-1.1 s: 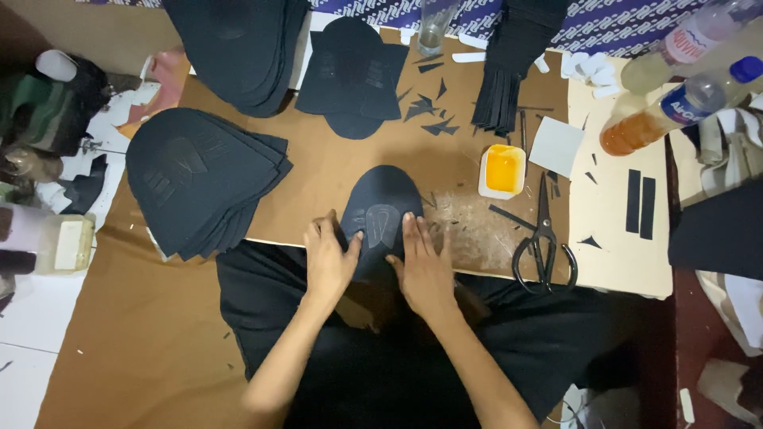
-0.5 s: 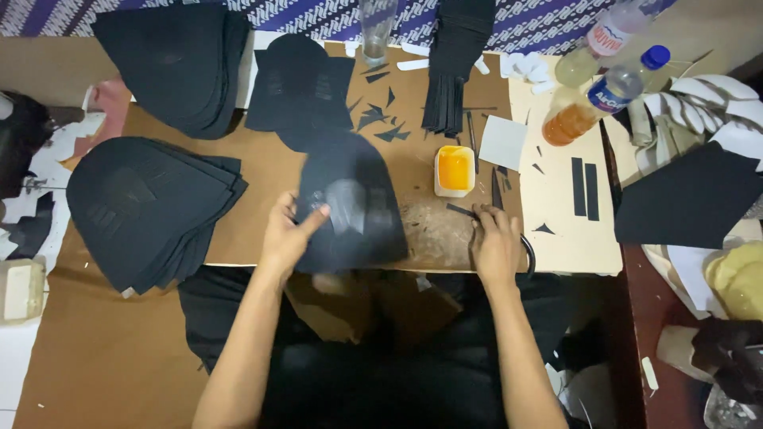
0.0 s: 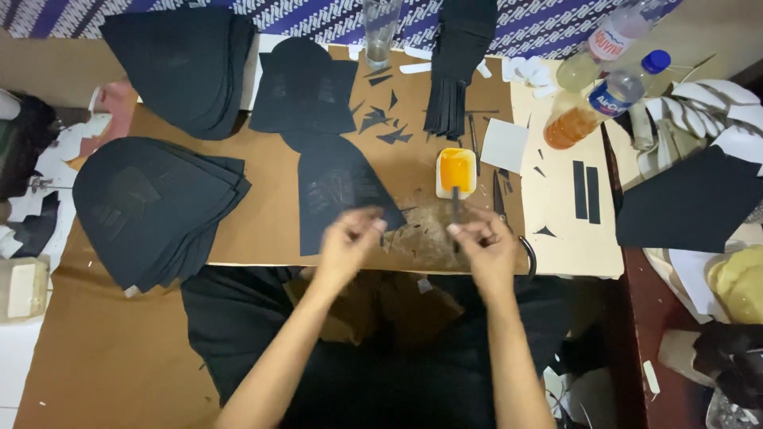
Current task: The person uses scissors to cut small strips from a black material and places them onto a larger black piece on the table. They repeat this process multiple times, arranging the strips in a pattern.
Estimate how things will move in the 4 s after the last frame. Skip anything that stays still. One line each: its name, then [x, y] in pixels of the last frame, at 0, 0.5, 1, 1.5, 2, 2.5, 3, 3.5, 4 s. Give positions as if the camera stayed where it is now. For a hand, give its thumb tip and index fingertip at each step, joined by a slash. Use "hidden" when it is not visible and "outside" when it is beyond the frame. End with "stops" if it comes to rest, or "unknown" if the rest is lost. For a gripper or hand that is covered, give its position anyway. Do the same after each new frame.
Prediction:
narrow black strip: [455, 218] [397, 239] [379, 241] [386, 240] [399, 235] [416, 233] [423, 230] [405, 226] hidden
large black scissors: [501, 219] [501, 219] [505, 235] [486, 276] [424, 317] [428, 292] [435, 283] [439, 281] [514, 244]
left hand: [388, 223]/[380, 211] [404, 241]/[414, 235] [387, 238]/[393, 235] [389, 235]/[393, 230] [399, 237]/[403, 235] [416, 232]/[418, 241] [425, 228]/[425, 241] [408, 229]/[410, 236] [382, 187]/[381, 194]
right hand: [447, 227]/[462, 208] [421, 277]/[432, 271] [490, 254]/[520, 242] [453, 292]/[459, 289] [414, 337]/[412, 342] [415, 313]/[419, 324] [423, 309]/[427, 323] [427, 304]/[430, 323] [502, 269]/[530, 258]

